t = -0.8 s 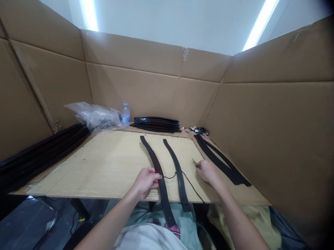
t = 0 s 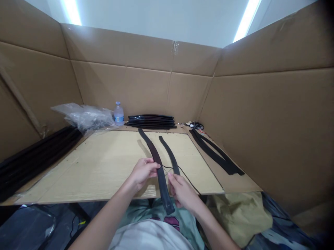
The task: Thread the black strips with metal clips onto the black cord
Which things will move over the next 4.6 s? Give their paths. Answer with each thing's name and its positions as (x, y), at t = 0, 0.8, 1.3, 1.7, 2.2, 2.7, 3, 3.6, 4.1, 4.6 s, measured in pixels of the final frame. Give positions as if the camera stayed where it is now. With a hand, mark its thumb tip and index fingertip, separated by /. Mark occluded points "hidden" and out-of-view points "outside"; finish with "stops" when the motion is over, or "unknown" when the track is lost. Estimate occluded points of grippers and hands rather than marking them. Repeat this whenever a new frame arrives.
black strip with dark brown sleeve: (159, 163) (159, 163) (159, 163) (160, 163) (160, 163) (160, 163) (160, 163) (160, 163) (160, 164) (152, 161)
thread snips: (170, 178) (169, 177) (169, 176) (168, 174) (168, 174) (168, 174) (168, 174) (168, 174) (170, 173) (173, 163)
right hand: (169, 173)/(169, 185) (168, 170)/(168, 184) (168, 170)/(168, 183) (166, 170)/(169, 181) (166, 170)/(167, 182) (167, 170)/(169, 182) (167, 171)/(168, 184) (167, 170)/(170, 182) (169, 169)/(172, 182) (160, 166)/(169, 171)

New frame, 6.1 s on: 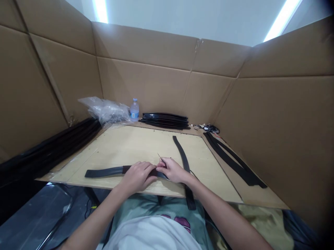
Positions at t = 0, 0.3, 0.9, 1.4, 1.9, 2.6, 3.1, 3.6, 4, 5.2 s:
thread snips: (164, 162) (162, 161) (170, 157) (162, 173) stops
right hand: (157, 168)/(163, 169) (157, 167)/(161, 168) (165, 157)/(169, 165) (162, 174)/(163, 174) (163, 176)/(161, 171) (163, 175)/(161, 169) (163, 174)/(159, 169) (162, 174)/(160, 169) (163, 175)/(160, 177) (164, 174)/(160, 175)

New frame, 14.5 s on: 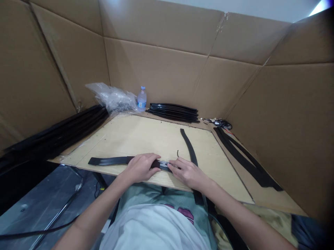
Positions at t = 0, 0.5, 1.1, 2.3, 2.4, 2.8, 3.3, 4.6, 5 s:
thread snips: (169, 165) (168, 165) (169, 165) (170, 165) (169, 165) (169, 165) (170, 166) (206, 161) (206, 162)
left hand: (160, 169)/(161, 158) (160, 169)/(161, 158) (160, 169)/(161, 158) (160, 170)/(160, 161) (159, 170)/(160, 161) (159, 170)/(160, 160) (160, 170)/(160, 161) (160, 170)/(162, 164) (160, 170)/(161, 166)
right hand: (174, 172)/(168, 168) (171, 171)/(163, 168) (174, 169)/(169, 167) (178, 170)/(169, 168) (177, 170)/(168, 167) (175, 169)/(167, 167) (174, 171)/(168, 167) (208, 164)/(205, 164) (208, 166)/(207, 165)

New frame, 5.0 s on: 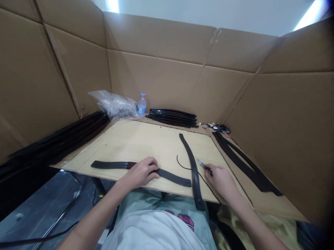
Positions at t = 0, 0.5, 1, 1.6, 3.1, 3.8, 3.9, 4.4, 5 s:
black strip with dark brown sleeve: (143, 167) (143, 167) (140, 168) (151, 169) (164, 169) (172, 172) (150, 167) (16, 166) (49, 141)
left hand: (160, 175)/(161, 171) (159, 177)/(157, 170) (123, 169)/(123, 163) (124, 177)/(129, 164) (152, 170)/(149, 172) (137, 177)/(141, 174) (126, 177)/(129, 173) (34, 160)/(34, 154) (60, 139)/(53, 142)
right hand: (208, 170)/(206, 169) (195, 168)/(192, 163) (161, 177)/(161, 174) (180, 180)/(175, 170) (185, 175)/(183, 171) (187, 172)/(184, 166) (192, 168)/(190, 156) (203, 173)/(203, 168) (206, 172)/(204, 168)

